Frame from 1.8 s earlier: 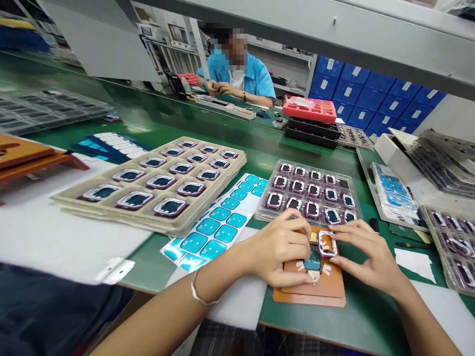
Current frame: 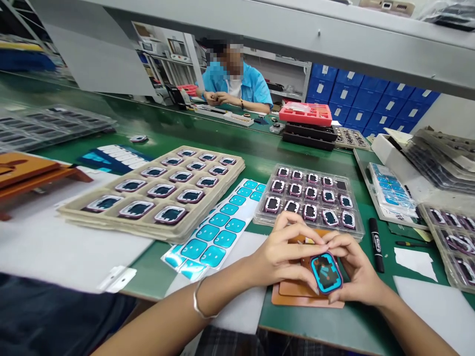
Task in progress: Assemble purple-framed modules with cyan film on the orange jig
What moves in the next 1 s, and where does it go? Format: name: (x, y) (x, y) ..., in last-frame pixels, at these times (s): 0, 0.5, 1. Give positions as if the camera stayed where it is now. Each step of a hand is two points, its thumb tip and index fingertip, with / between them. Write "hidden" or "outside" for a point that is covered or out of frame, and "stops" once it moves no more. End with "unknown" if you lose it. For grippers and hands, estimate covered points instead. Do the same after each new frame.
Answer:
purple-framed module: (326, 273) (326, 275) (350, 225)
cyan film piece: (326, 273) (325, 275) (350, 225)
left hand: (321, 291)/(330, 253) (323, 289)/(328, 254) (307, 240)/(312, 242)
right hand: (333, 306)/(326, 251) (331, 308)/(328, 253) (352, 236)/(349, 216)

